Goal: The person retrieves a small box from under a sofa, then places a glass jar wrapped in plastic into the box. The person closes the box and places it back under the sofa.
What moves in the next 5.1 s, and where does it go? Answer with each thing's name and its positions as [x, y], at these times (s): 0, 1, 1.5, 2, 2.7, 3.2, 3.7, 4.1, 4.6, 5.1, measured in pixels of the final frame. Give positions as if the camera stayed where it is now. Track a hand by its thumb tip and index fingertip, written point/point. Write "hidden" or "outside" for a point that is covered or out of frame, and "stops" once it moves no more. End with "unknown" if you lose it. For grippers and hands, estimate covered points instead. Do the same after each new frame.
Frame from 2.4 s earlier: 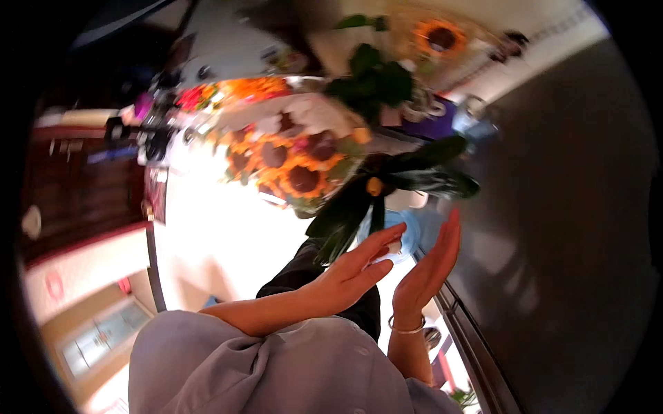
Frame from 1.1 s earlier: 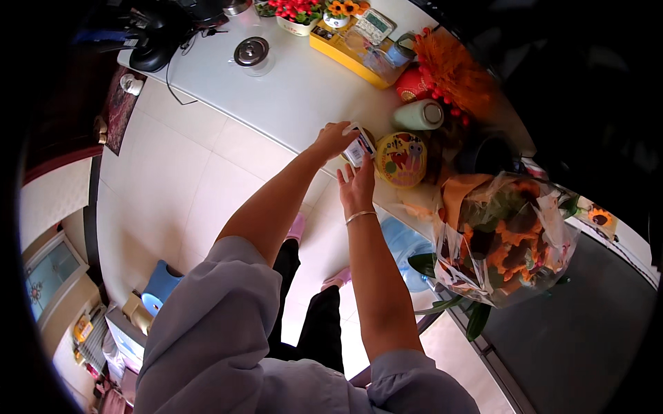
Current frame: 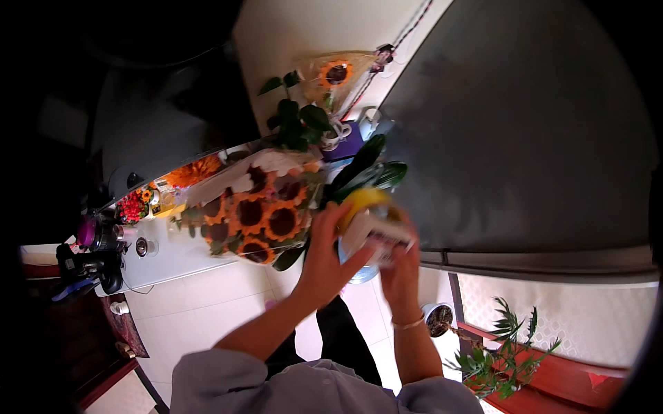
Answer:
small white barcode box stacked on a yellow container: [374, 228] [364, 151] [359, 146] [357, 136] [350, 136] [359, 131] stops
left hand: [368, 251]/[345, 206] [358, 131]/[352, 137] [356, 131]/[341, 127] [364, 141]/[348, 137] [359, 145]/[354, 148] [361, 75]/[367, 60] [325, 72]/[336, 57] [324, 74]/[339, 57] [335, 72]/[352, 48] [358, 105]/[355, 57]
right hand: [399, 246]/[399, 212] [374, 145]/[369, 148] [364, 137]/[361, 139] [364, 137]/[361, 138] [357, 143]/[356, 145] [341, 145]/[343, 147] [327, 147]/[330, 146] [325, 150]/[328, 146] [340, 139]/[349, 130] [414, 108]/[407, 100]

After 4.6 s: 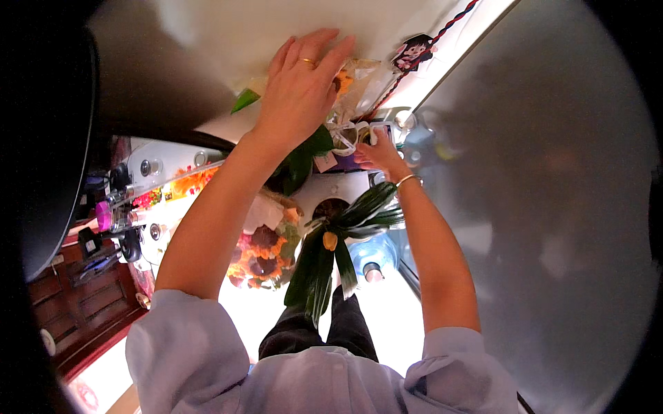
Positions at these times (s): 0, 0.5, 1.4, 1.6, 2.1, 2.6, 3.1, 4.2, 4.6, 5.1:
brown hair clip: hidden hidden hidden hidden hidden hidden hidden [250, 210] [240, 215] [227, 221]
left hand: [328, 79]/[352, 42] [311, 197]/[273, 132] [308, 291]/[309, 278] [320, 256]/[318, 246] [336, 244]/[336, 236] [314, 281]/[317, 275] [251, 249]/[241, 238] [276, 238]/[262, 218] [248, 217]/[241, 201] [223, 224]/[221, 216]
right hand: [355, 146]/[371, 130] [445, 146]/[442, 122] [372, 235]/[373, 226] [351, 219]/[356, 204] [360, 218]/[359, 204] [384, 270]/[382, 261] [263, 253]/[268, 239] [296, 230]/[299, 222] [266, 258]/[268, 253] [246, 258]/[248, 250]

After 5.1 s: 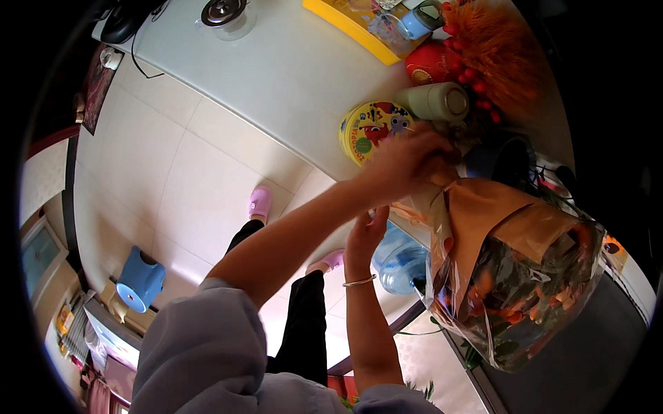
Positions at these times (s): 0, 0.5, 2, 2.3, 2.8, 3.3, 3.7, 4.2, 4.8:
glass jar with metal lid: [227, 17] [227, 17] [227, 17] [227, 17] [236, 21] [109, 182] [141, 406] outside outside
brown hair clip: [433, 157] [403, 142] [410, 150] [410, 150] [410, 150] hidden hidden hidden hidden
left hand: [435, 160]/[445, 147] [370, 127]/[381, 129] [284, 152]/[286, 131] [222, 52]/[209, 39] [238, 52]/[232, 48] [158, 208]/[145, 204] [168, 396]/[168, 397] outside outside
right hand: [366, 204]/[371, 194] [379, 186]/[384, 155] [298, 191]/[278, 171] [274, 37]/[285, 40] [267, 9]/[274, 17] [130, 148]/[138, 137] [128, 395]/[124, 375] outside outside

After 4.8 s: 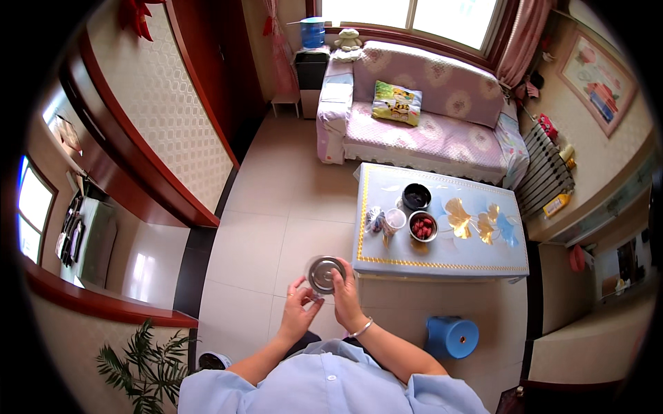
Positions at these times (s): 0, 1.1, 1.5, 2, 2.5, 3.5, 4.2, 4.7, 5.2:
glass jar with metal lid: [325, 274] [380, 162] [390, 170] [392, 169] [393, 167] hidden hidden hidden hidden
left hand: [322, 302]/[317, 298] [368, 183]/[363, 181] [378, 191]/[375, 189] [380, 190]/[380, 187] [385, 189]/[387, 181] [313, 105]/[313, 104] [300, 85]/[299, 86] [310, 93]/[309, 96] [311, 101]/[311, 105]
right hand: [334, 272]/[334, 261] [384, 179]/[384, 181] [393, 189]/[396, 194] [396, 194]/[398, 198] [403, 194]/[404, 200] [322, 106]/[325, 109] [304, 85]/[304, 88] [317, 97]/[320, 100] [318, 100]/[322, 102]

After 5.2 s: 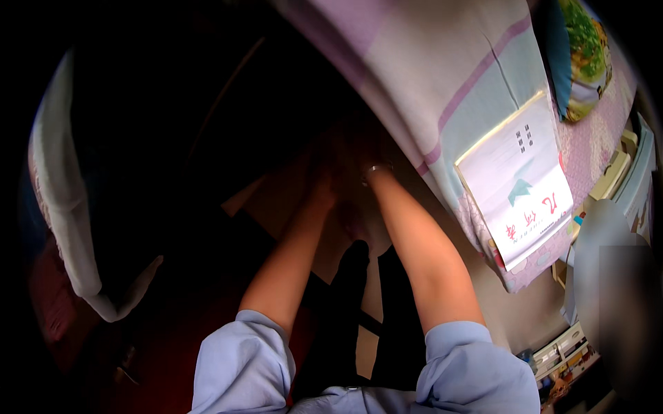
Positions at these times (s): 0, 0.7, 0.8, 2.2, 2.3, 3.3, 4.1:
small brown cardboard box: hidden [312, 199] [310, 199] [351, 206] [360, 210] [635, 327] hidden
left hand: [328, 150]/[327, 143] [308, 215]/[295, 208] [303, 218]/[288, 210] [341, 222]/[338, 215] [344, 231]/[338, 222] [610, 346]/[624, 305] unknown
right hand: [343, 125]/[350, 112] [330, 240]/[329, 229] [329, 235]/[328, 227] [363, 253]/[375, 222] [367, 265]/[379, 233] [579, 368]/[607, 356] unknown

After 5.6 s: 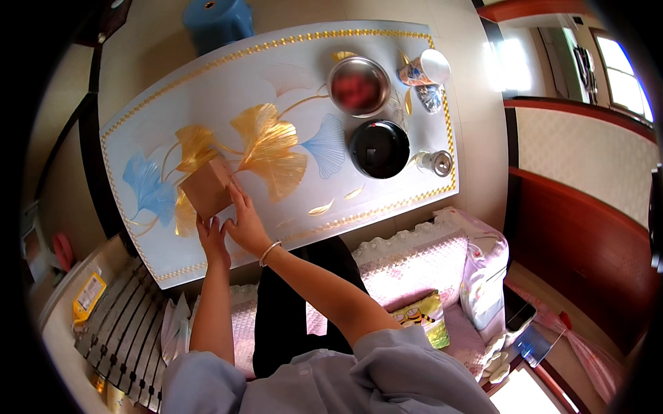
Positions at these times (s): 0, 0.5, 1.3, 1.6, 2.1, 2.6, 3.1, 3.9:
glass jar with metal lid: [436, 164] [436, 164] [441, 181] [389, 201] [263, 214] [269, 211] [249, 222] [249, 222]
left hand: [214, 219]/[204, 209] [375, 208]/[373, 213] [429, 185]/[424, 169] [370, 208]/[363, 190] [259, 220]/[254, 207] [271, 212]/[261, 201] [226, 250]/[221, 241] [111, 284]/[115, 279]
right hand: [232, 218]/[233, 185] [391, 214]/[385, 219] [448, 184]/[437, 178] [382, 203]/[389, 189] [275, 214]/[284, 205] [283, 205]/[285, 199] [238, 250]/[237, 240] [106, 266]/[113, 268]

